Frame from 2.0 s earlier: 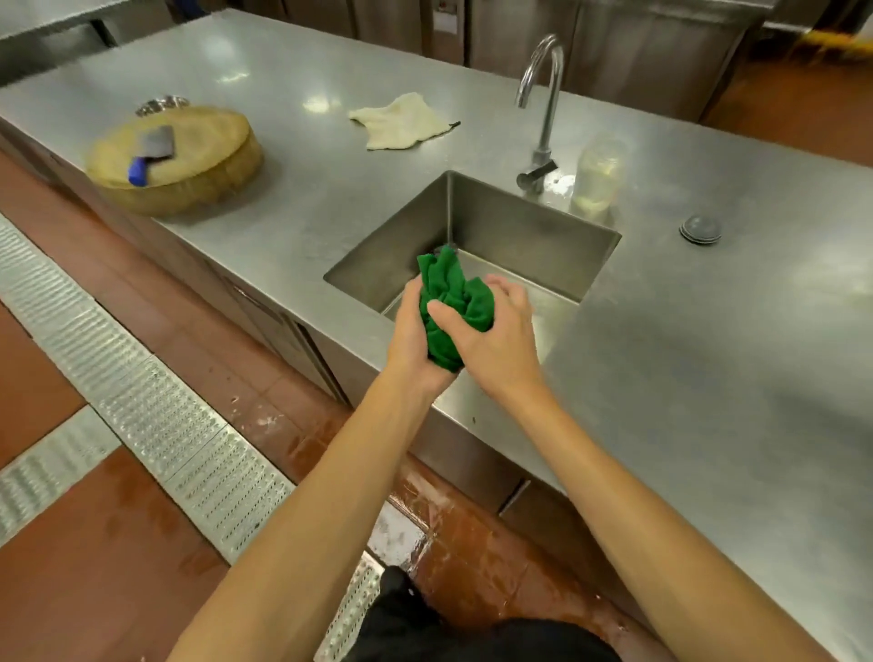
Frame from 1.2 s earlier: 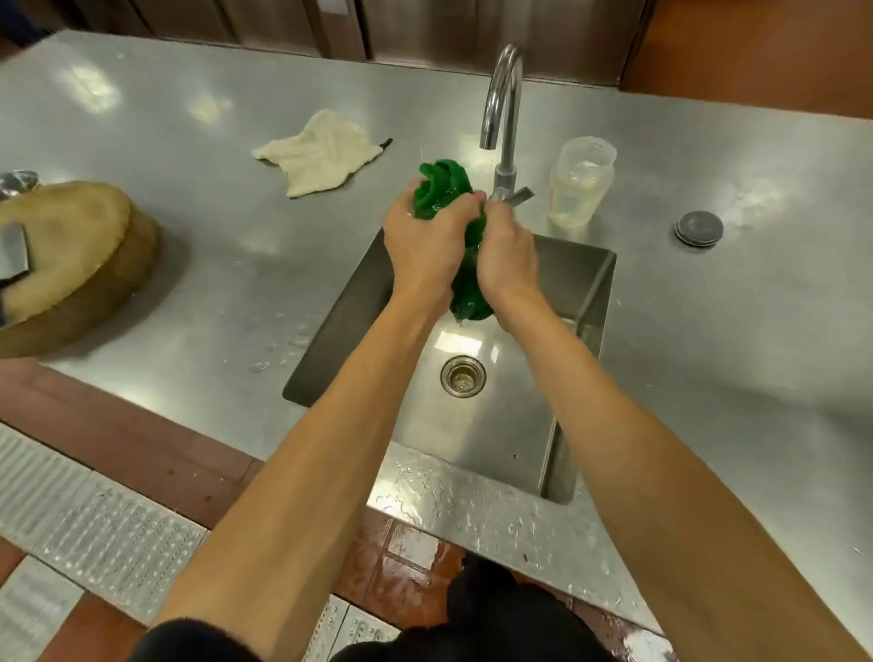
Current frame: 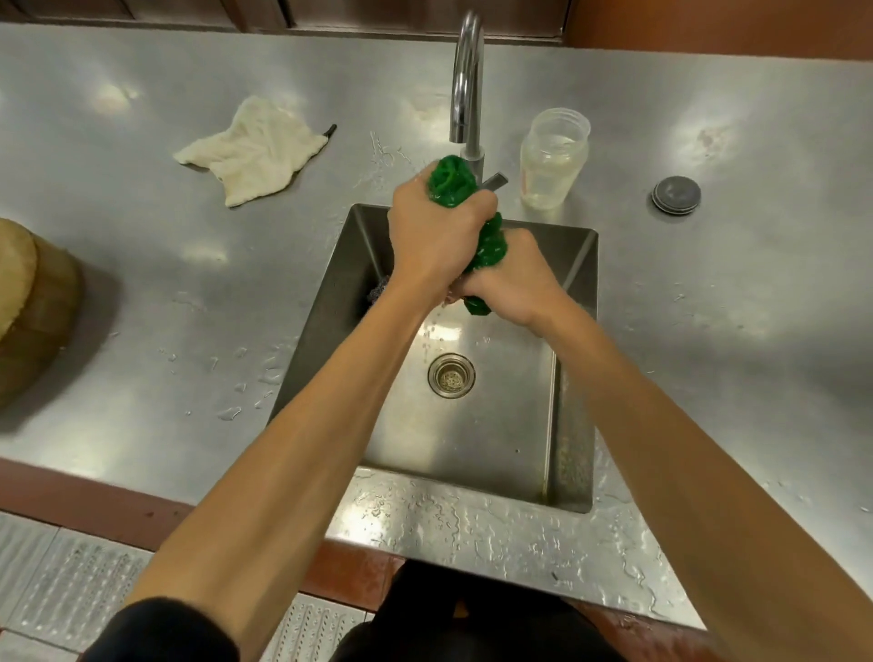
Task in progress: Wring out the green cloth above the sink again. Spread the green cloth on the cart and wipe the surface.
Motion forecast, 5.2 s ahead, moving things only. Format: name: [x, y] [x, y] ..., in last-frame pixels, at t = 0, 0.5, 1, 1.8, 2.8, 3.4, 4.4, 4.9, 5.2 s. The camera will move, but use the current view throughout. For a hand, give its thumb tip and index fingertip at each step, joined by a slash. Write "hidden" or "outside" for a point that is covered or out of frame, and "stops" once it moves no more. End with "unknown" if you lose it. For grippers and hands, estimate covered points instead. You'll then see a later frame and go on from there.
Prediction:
green cloth: [475, 232] [460, 216] [436, 229] [554, 324] hidden hidden hidden hidden hidden
left hand: [485, 209]/[465, 209] [478, 198]/[471, 179] [463, 206]/[449, 192] [540, 317]/[523, 289] unknown
right hand: [447, 295]/[458, 286] [435, 287]/[449, 272] [407, 288]/[422, 277] [556, 328]/[627, 309] unknown

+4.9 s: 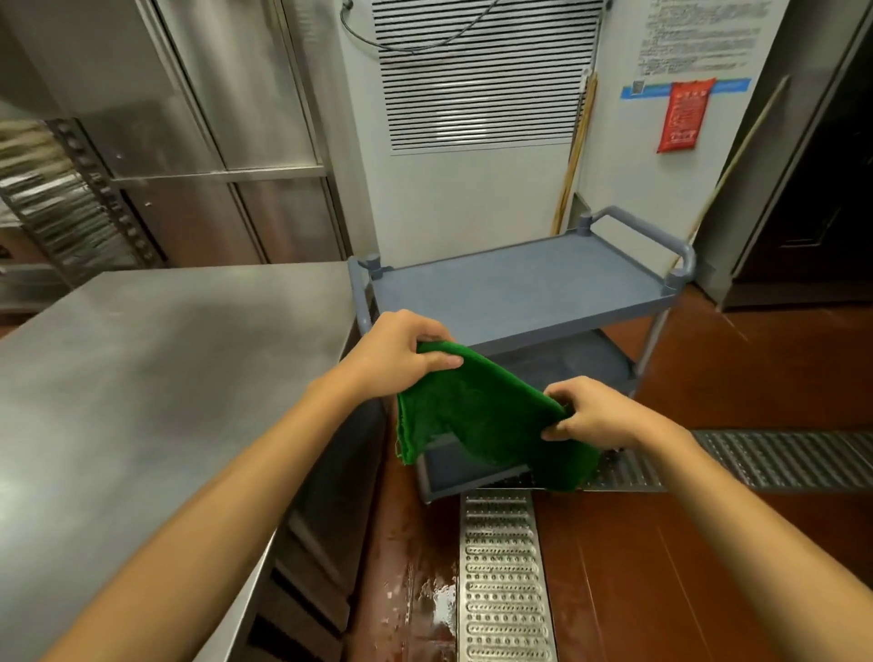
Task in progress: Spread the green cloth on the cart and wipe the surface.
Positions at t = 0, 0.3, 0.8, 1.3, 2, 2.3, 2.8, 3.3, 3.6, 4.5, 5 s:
green cloth: [488, 412] [518, 386] [544, 349] [496, 308] [476, 314] [472, 318] [478, 323] [482, 323] [491, 320] [519, 311] [551, 301]
left hand: [459, 356]/[457, 354] [496, 318]/[494, 316] [503, 302]/[490, 304] [459, 286]/[448, 291] [439, 299]/[428, 303] [424, 310]/[416, 312] [422, 332]/[410, 325] [423, 329]/[414, 326] [423, 328]/[414, 327] [490, 312]/[476, 309] [487, 313]/[474, 311]
right hand: [540, 432]/[534, 418] [587, 382]/[580, 369] [591, 333]/[595, 342] [524, 284]/[548, 310] [489, 295]/[504, 297] [477, 301]/[469, 293] [435, 341]/[429, 325] [446, 336]/[440, 322] [467, 329]/[460, 317] [501, 319]/[493, 308] [535, 310]/[529, 298]

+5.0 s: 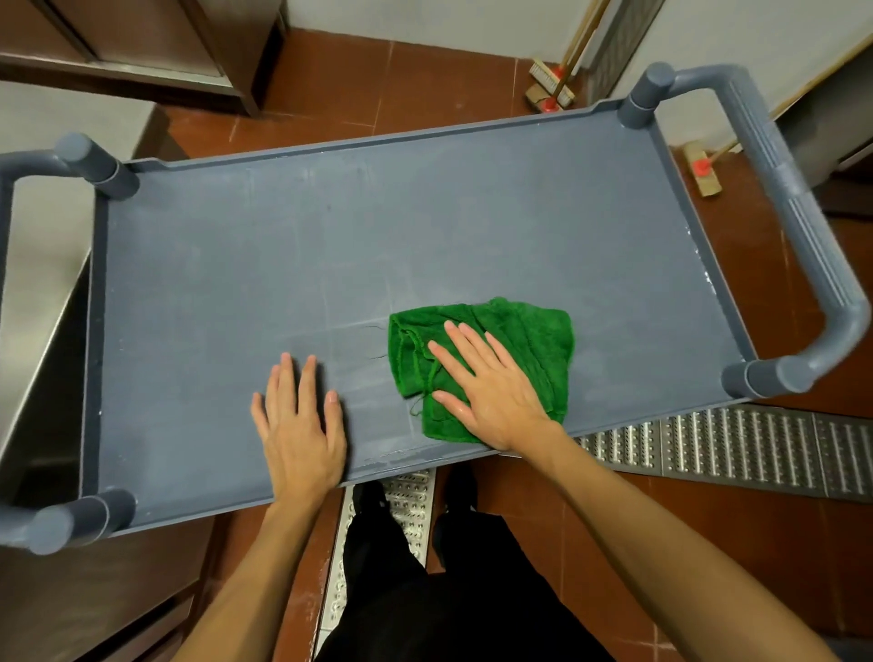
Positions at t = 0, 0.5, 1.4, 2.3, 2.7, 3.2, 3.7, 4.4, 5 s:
green cloth: [484, 366] [559, 354] [684, 350] [630, 334] [405, 327] [190, 332] [186, 376] [245, 498] outside
left hand: [327, 395]/[310, 364] [325, 395]/[309, 367] [337, 403]/[324, 375] [225, 431]/[208, 387] [217, 430]/[201, 388] [176, 451]/[147, 408] [163, 468]/[140, 415] [185, 544]/[209, 485] [285, 659]/outside
right hand: [440, 390]/[441, 339] [520, 373]/[523, 324] [647, 346]/[675, 313] [632, 328]/[645, 310] [377, 319]/[384, 295] [154, 337]/[129, 301] [146, 414]/[136, 401] [284, 508]/[255, 515] outside

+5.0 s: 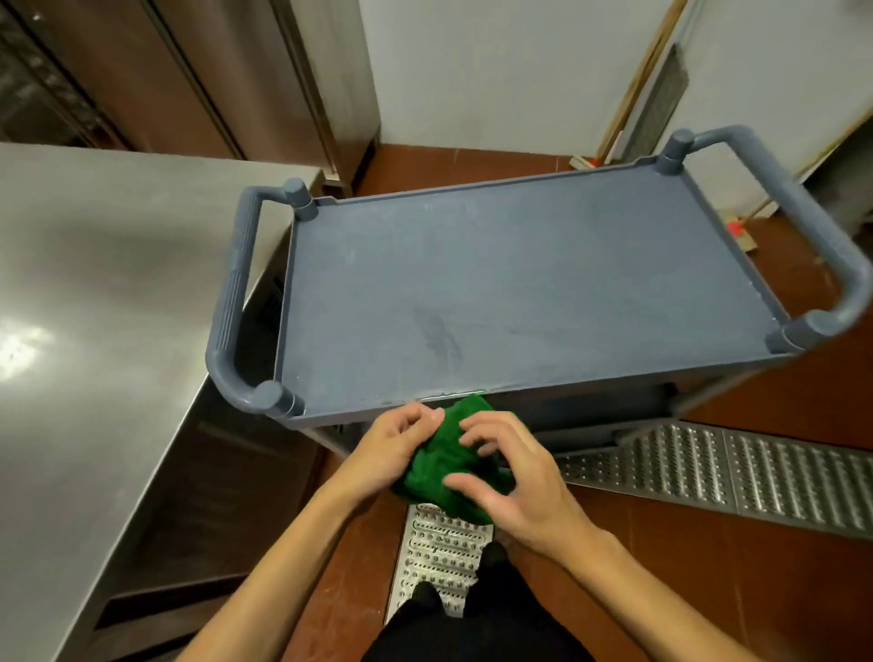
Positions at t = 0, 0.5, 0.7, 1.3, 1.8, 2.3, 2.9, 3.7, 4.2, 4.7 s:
green cloth: [454, 459] [431, 498] [446, 477] [442, 472] [455, 459] [438, 456] [431, 453] [448, 449] [466, 442] [491, 414]
left hand: [443, 414]/[448, 434] [412, 458]/[410, 475] [414, 446]/[416, 467] [454, 464]/[450, 448] [453, 452]/[449, 440] [423, 414]/[443, 424] [429, 412]/[445, 421] [446, 443]/[440, 432] [432, 426]/[432, 422] [470, 448]/[461, 432]
right hand: [448, 474]/[461, 435] [459, 486]/[488, 468] [461, 470]/[482, 451] [462, 454]/[458, 428] [458, 430]/[457, 428] [462, 440]/[449, 424] [455, 454]/[436, 450] [451, 417]/[456, 422] [476, 377]/[468, 385] [500, 360]/[492, 352]

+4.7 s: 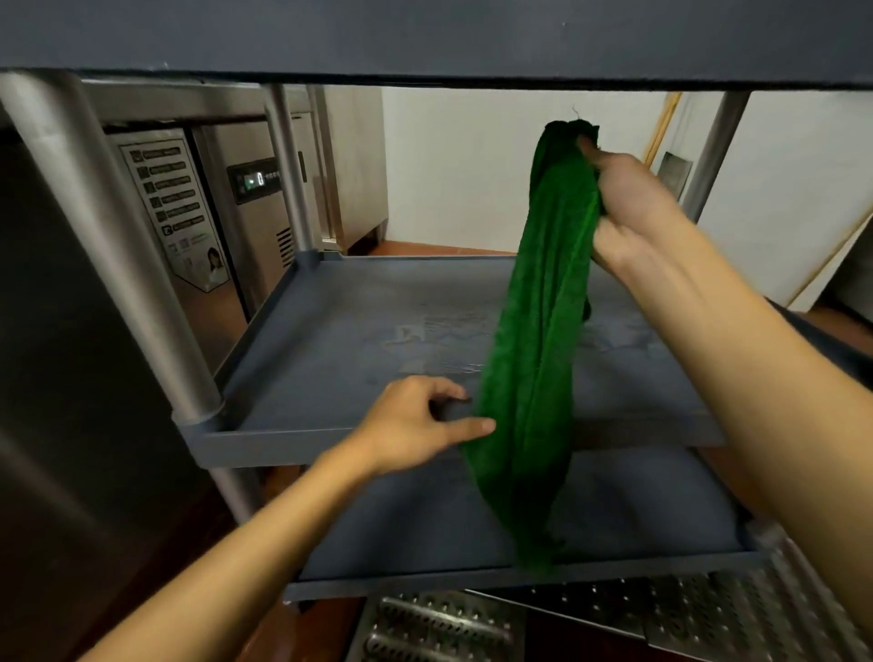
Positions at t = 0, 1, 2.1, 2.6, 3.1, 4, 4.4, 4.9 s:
green cloth: [537, 341] [456, 416] [440, 417] [445, 337] [400, 211] [387, 299] [385, 309] [383, 325]
left hand: [488, 427]/[468, 406] [422, 305]/[432, 318] [336, 315]/[341, 310] [326, 206]/[337, 215] [317, 172]/[326, 170] [307, 332]/[312, 334] [309, 355]/[318, 344] [317, 366]/[325, 358]
right hand: [572, 142]/[546, 161] [484, 401]/[520, 415] [562, 396]/[550, 348] [527, 222]/[528, 230] [469, 196]/[471, 182] [470, 334]/[453, 318] [469, 350]/[463, 342] [486, 348]/[478, 342]

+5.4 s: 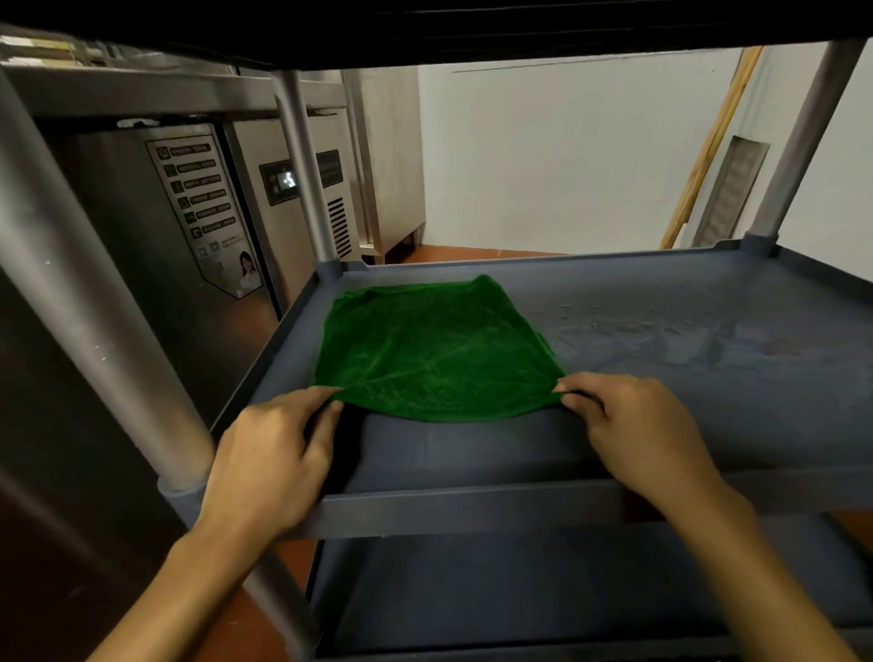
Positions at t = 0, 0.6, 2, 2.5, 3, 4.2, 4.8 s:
green cloth: [434, 352] [441, 324] [429, 405] [421, 452] [415, 410] [435, 415] [445, 413]
left hand: [334, 405]/[345, 391] [344, 356]/[353, 353] [250, 454]/[265, 463] [156, 457]/[192, 431] [157, 358]/[195, 346] [328, 462]/[356, 419] [278, 440]/[305, 400]
right hand: [568, 393]/[555, 383] [553, 342]/[545, 337] [621, 409]/[605, 407] [678, 429]/[662, 445] [659, 293]/[637, 313] [591, 479]/[559, 437] [595, 405]/[575, 389]

